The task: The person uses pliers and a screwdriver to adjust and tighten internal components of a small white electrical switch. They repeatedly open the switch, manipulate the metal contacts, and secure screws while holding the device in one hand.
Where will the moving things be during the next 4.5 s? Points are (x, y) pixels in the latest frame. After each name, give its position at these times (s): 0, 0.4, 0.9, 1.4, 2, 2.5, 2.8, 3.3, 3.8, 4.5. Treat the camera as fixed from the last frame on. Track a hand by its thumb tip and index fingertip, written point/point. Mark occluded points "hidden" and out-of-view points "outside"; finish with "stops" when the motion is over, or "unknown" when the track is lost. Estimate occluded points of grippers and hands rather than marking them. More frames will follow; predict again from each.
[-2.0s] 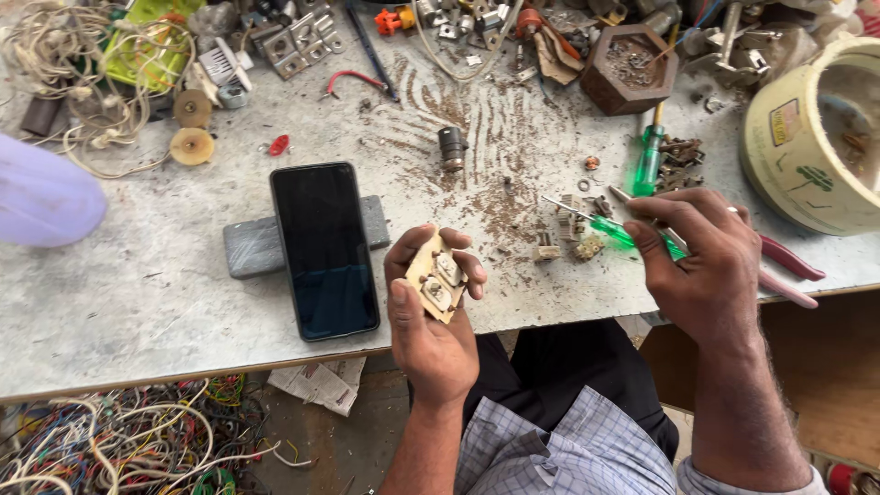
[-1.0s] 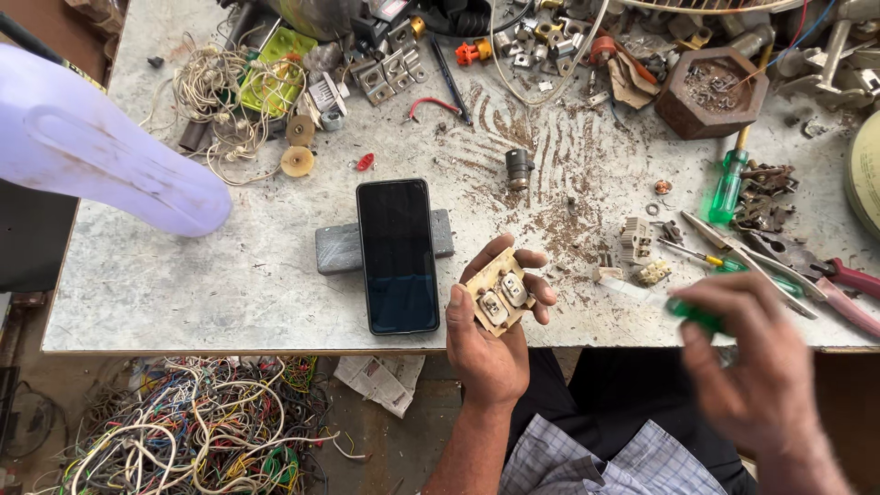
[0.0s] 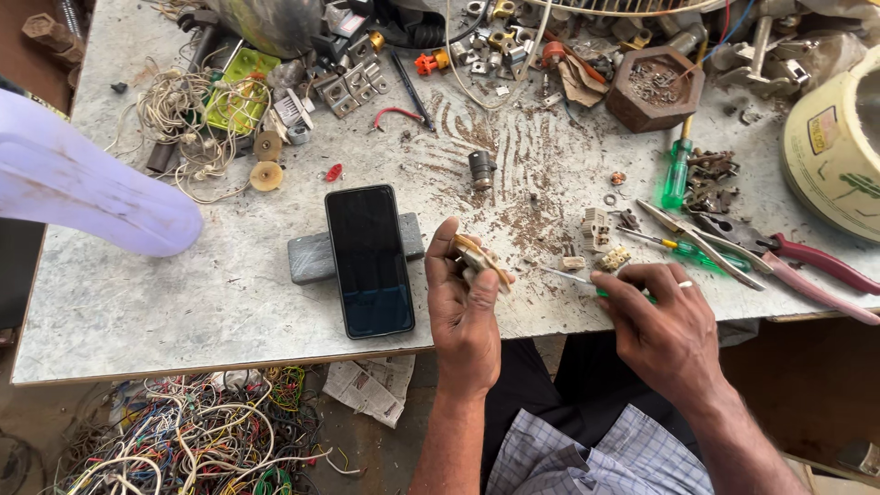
cream and white electrical switch body: (481, 261) (488, 261) (501, 271) (486, 273) (461, 279) (501, 272) (499, 271) (503, 273) (504, 276) (418, 391)
green-handled screwdriver: (600, 286) (598, 271) (582, 275) stops
steel long-nose pliers: (687, 237) (687, 237) (687, 237) (687, 237) (687, 237) (687, 237) (687, 237) (690, 239) (815, 275) (481, 446)
white oval switch rocker: hidden hidden hidden (536, 283) (476, 275) stops
left hand: (489, 272)/(456, 220) (497, 275)/(461, 227) (515, 280)/(483, 251) (487, 276)/(453, 249) (459, 287)/(445, 265) (506, 274)/(496, 250) (519, 279)/(497, 251) (531, 286)/(506, 251) (535, 289)/(508, 257) (450, 395)/(426, 368)
right hand: (601, 302)/(597, 278) (595, 284)/(601, 262) (533, 331)/(535, 315) (541, 321)/(543, 305) (578, 294)/(577, 270) (743, 263)/(748, 250) (729, 270)/(744, 260) (706, 253)/(730, 257) (806, 318)/(786, 302) (492, 469)/(500, 484)

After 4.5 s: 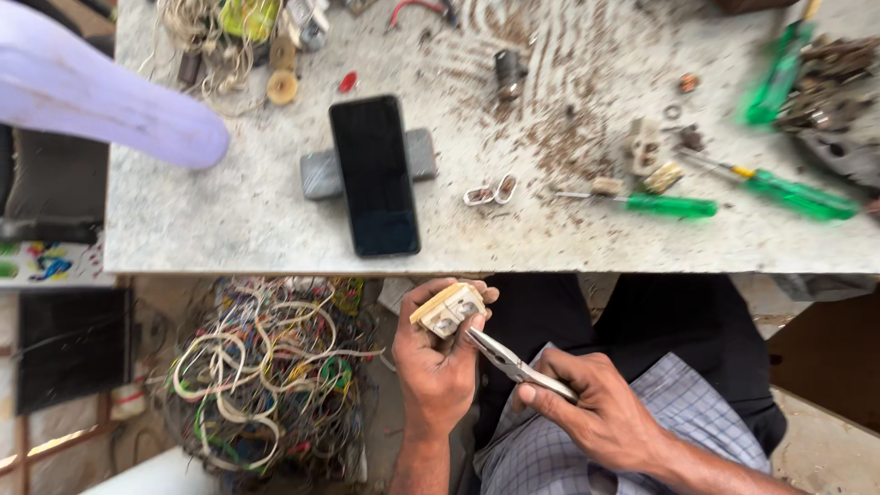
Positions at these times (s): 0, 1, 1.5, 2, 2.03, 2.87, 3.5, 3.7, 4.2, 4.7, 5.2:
cream and white electrical switch body: (448, 308) (435, 336) (436, 339) (438, 340) (439, 340) (445, 339) (440, 333) (448, 334) stops
steel long-nose pliers: (514, 367) (479, 368) (478, 371) (481, 373) (481, 373) (493, 369) (506, 345) (505, 357) (492, 364) (488, 365) (485, 365)
left hand: (481, 314)/(458, 286) (462, 340)/(443, 311) (461, 340)/(445, 317) (464, 341)/(449, 318) (464, 342)/(449, 318) (464, 341)/(454, 317) (466, 340)/(452, 315) (472, 343)/(461, 317) (469, 343)/(458, 316) (460, 356)/(460, 312) (457, 347)/(456, 314)
right hand: (522, 389)/(532, 405) (494, 393)/(496, 413) (495, 394)/(499, 408) (498, 394)/(484, 419) (498, 394)/(485, 421) (499, 381)/(502, 413) (539, 361)/(541, 356) (513, 372)/(517, 382) (506, 377)/(495, 402) (501, 384)/(490, 409) (499, 384)/(483, 406)

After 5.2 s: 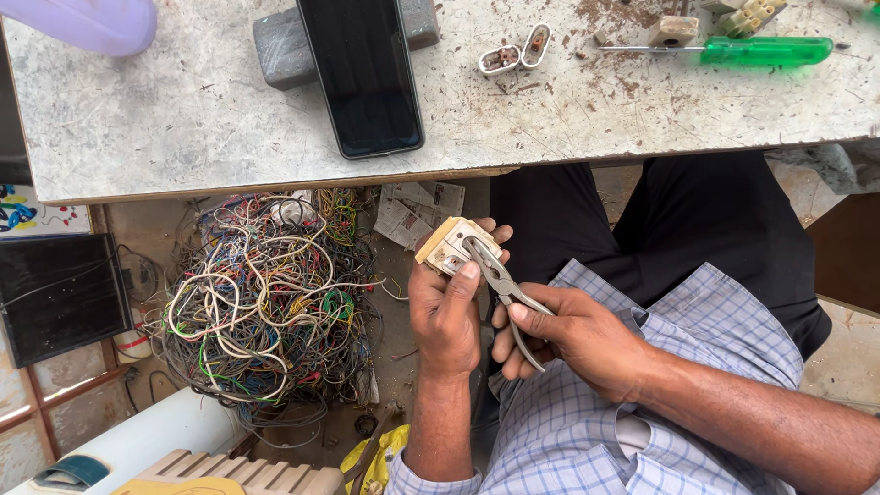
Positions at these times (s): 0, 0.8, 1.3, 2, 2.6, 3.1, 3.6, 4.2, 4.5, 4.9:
cream and white electrical switch body: (458, 247) (462, 248) (493, 258) (483, 251) (507, 250) (518, 269) (519, 276) (517, 275) (522, 280) (525, 281)
steel long-nose pliers: (503, 282) (515, 281) (562, 268) (723, 91) (737, 78) stops
left hand: (471, 262)/(467, 225) (480, 262)/(477, 231) (495, 274)/(497, 241) (480, 253)/(495, 228) (502, 275)/(518, 227) (501, 267)/(512, 240) (506, 263)/(510, 249) (515, 268)/(514, 253) stops
right hand: (518, 303)/(500, 327) (526, 301)/(517, 328) (592, 281)/(602, 287) (718, 126)/(765, 87) (541, 253)/(537, 240) (536, 255)/(540, 240) (526, 263)/(529, 250) (526, 266)/(527, 255) (531, 271)/(532, 259) (534, 271)/(535, 257)

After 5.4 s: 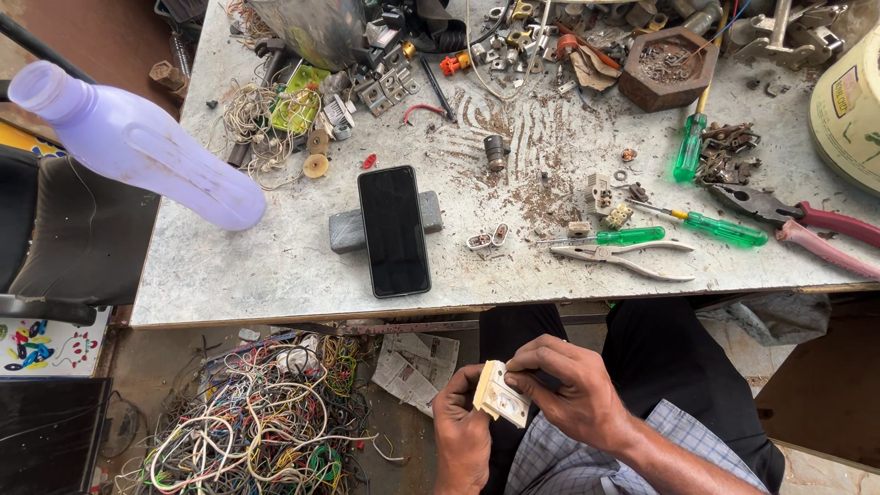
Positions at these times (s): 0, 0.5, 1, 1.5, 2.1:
cream and white electrical switch body: (500, 393) (487, 390) (474, 375) (470, 376) (477, 369)
left hand: (496, 398)/(500, 375) (477, 379)/(488, 368) (440, 382)/(476, 355) (433, 372)/(480, 353) (443, 366)/(484, 344)
right hand: (510, 381)/(511, 368) (507, 386)/(507, 369) (502, 401)/(491, 363) (603, 298)/(617, 268) (634, 296)/(644, 260)

